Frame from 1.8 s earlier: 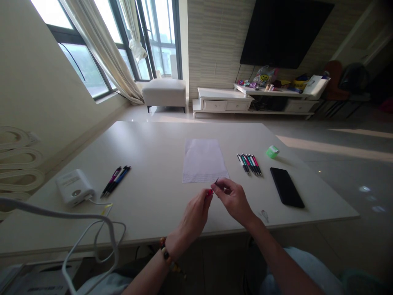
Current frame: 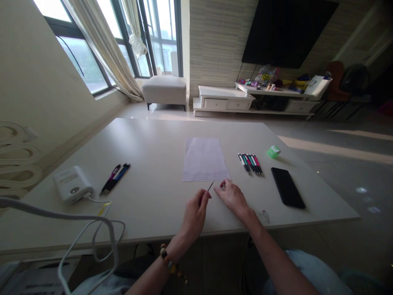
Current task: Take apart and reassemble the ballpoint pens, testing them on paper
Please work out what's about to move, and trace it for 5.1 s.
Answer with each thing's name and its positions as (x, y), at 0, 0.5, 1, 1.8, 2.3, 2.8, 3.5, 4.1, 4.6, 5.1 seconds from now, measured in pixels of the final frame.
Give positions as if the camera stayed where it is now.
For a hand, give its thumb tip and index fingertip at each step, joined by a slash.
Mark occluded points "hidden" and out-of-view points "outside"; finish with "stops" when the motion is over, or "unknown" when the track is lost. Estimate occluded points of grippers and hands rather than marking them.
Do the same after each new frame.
thin ink refill of pink pen: (210, 187) (213, 188) (214, 188) (216, 191) (215, 195) hidden hidden hidden hidden hidden
small spring of pink pen: (220, 189) (224, 178) (219, 182) (220, 187) hidden hidden hidden hidden hidden hidden
black grip tip of pink pen: (223, 184) (226, 182) (230, 180) (238, 184) (221, 188) (213, 190) stops
left hand: (208, 193)/(210, 202) (212, 195)/(213, 202) (212, 195)/(213, 203) (214, 197)/(216, 204) (216, 199)/(217, 203) (213, 197)/(213, 201) (214, 198)/(213, 199) (213, 197)/(213, 199) (214, 197)/(215, 199) (216, 196)/(218, 203)
right hand: (218, 187)/(221, 188) (226, 172)/(225, 178) (222, 175)/(222, 180) (239, 169)/(232, 180) (225, 175)/(221, 185) (217, 184)/(214, 185) (219, 185)/(220, 189) (221, 184)/(219, 186) (219, 186)/(219, 188) (220, 184)/(216, 186)

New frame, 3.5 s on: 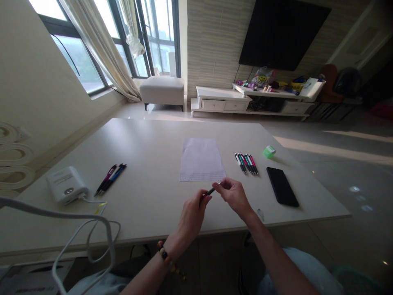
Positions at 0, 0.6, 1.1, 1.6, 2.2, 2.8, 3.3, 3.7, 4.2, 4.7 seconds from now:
pink pen barrel: (204, 196) (203, 195) (204, 197) (205, 197) (197, 190) (199, 190) (236, 170) (247, 177) (241, 174) (235, 175)
black grip tip of pink pen: (211, 191) (210, 189) (210, 192) (211, 190) (188, 172) (190, 175) (220, 177) (232, 190) (226, 192) (223, 192)
white sheet of paper: (201, 160) (201, 160) (201, 160) (201, 160) (201, 160) (201, 160) (201, 160) (205, 165) (209, 173) (206, 173)
left hand: (209, 197)/(209, 198) (209, 196)/(209, 198) (210, 196)/(211, 198) (212, 195)/(213, 202) (194, 176)/(197, 182) (195, 177)/(200, 181) (210, 197)/(209, 184) (206, 206)/(205, 191) (217, 221)/(215, 204) (218, 221)/(216, 205)
right hand: (214, 185)/(215, 188) (216, 183)/(215, 185) (214, 185)/(214, 187) (215, 184)/(212, 186) (201, 199)/(203, 205) (201, 203)/(200, 200) (246, 161)/(240, 165) (254, 166)/(254, 173) (246, 159)/(235, 166) (237, 160)/(230, 163)

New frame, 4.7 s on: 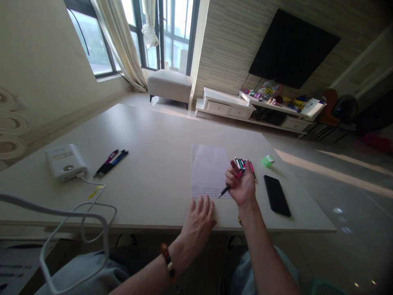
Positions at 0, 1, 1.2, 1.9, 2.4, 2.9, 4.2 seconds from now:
pink pen barrel: (238, 176) (219, 175) (221, 183) (217, 183) (223, 167) (240, 165) (239, 163)
black grip tip of pink pen: (224, 191) (201, 182) (202, 184) (200, 186) (218, 184) hidden hidden
white sheet of paper: (210, 171) (210, 171) (210, 171) (210, 171) (202, 167) (202, 157) (202, 157)
blue pen barrel: (121, 157) (121, 157) (121, 157) (121, 157) (121, 157) (121, 157) (128, 153)
left hand: (214, 219)/(213, 203) (214, 220)/(213, 204) (214, 221)/(214, 203) (213, 220)/(216, 203) (206, 209)/(206, 195) (200, 192)/(199, 179) (133, 163)/(129, 168)
right hand: (242, 162)/(234, 164) (205, 172)/(204, 174) (205, 176)/(202, 183) (204, 182)/(202, 187) (217, 174)/(221, 163) (238, 171)/(240, 160) (233, 171)/(231, 172)

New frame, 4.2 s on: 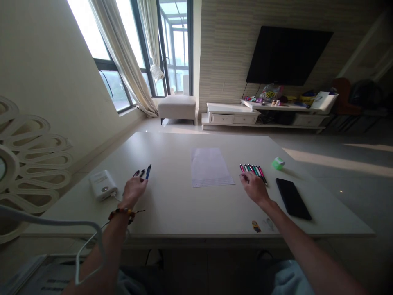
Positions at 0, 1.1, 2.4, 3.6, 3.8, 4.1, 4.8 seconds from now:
blue pen barrel: (148, 171) (222, 193) (215, 191) (213, 194) (213, 193) (214, 193) (216, 195)
black grip tip of blue pen: hidden (231, 191) (225, 191) (222, 194) (224, 191) (224, 192) (237, 176)
left hand: (153, 179)/(150, 184) (217, 195)/(224, 195) (210, 193)/(216, 194) (209, 195)/(214, 196) (209, 194)/(214, 195) (210, 194)/(215, 195) (220, 194)/(220, 202)
right hand: (241, 177)/(239, 179) (229, 186)/(234, 202) (222, 191)/(222, 202) (220, 192)/(219, 195) (220, 192)/(221, 192) (220, 191)/(221, 191) (240, 176)/(238, 170)

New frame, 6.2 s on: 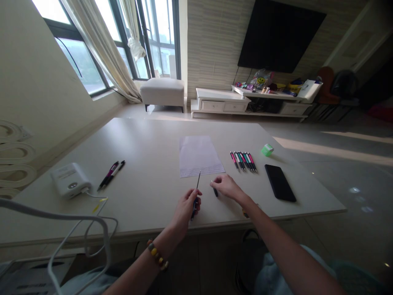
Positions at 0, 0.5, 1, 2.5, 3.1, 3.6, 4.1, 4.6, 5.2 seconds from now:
blue pen barrel: (195, 207) (197, 207) (193, 199) (190, 189) (189, 185) (189, 188) (195, 193) (200, 192) (202, 188)
thin ink refill of blue pen: (198, 181) (202, 183) (209, 179) (211, 187) (208, 183) (209, 181) (209, 183) (211, 169) (209, 171)
small spring of blue pen: (211, 184) (208, 186) (203, 188) (203, 188) (203, 188) (203, 188) (203, 188) (203, 188) hidden
left hand: (200, 190)/(200, 196) (203, 191)/(203, 198) (201, 189)/(199, 188) (209, 266)/(213, 269) (189, 190)/(188, 194) (191, 193)/(191, 192) (197, 198)/(196, 195) (201, 197)/(201, 194) (203, 195)/(205, 190)
right hand: (212, 185)/(213, 188) (206, 182)/(206, 188) (209, 180)/(208, 181) (215, 273)/(212, 272) (211, 189)/(213, 187) (208, 186)/(210, 186) (207, 182)/(211, 187) (211, 171)/(212, 172) (209, 176)/(209, 176)

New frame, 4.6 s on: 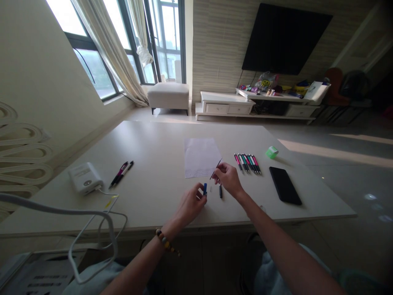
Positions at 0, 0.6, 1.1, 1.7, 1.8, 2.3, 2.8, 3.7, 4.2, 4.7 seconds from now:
blue pen barrel: (204, 191) (207, 187) (206, 185) (194, 182) (194, 182) (196, 184) (199, 188) stops
black grip tip of blue pen: (220, 191) (220, 191) (220, 191) (220, 191) (220, 191) (220, 191) (220, 191) (219, 191) (216, 169) (214, 171)
thin ink refill of blue pen: (216, 170) (214, 171) (210, 180) (197, 172) (198, 172) (201, 175) (205, 180) stops
small spring of blue pen: (211, 189) hidden hidden hidden hidden hidden (213, 171) (207, 176) (209, 175) hidden
left hand: (205, 197)/(206, 194) (208, 194)/(210, 190) (208, 187)/(209, 190) (198, 178)/(200, 184) (199, 179)/(201, 185) (200, 181)/(202, 187) (204, 186)/(205, 191) stops
right hand: (215, 171)/(216, 172) (214, 176)/(214, 176) (208, 176)/(212, 182) (209, 189)/(212, 186) (208, 190)/(210, 187) (207, 190)/(209, 188) (214, 169)/(215, 169) (217, 183)/(222, 186) (221, 163)/(220, 165) (219, 165)/(218, 167)

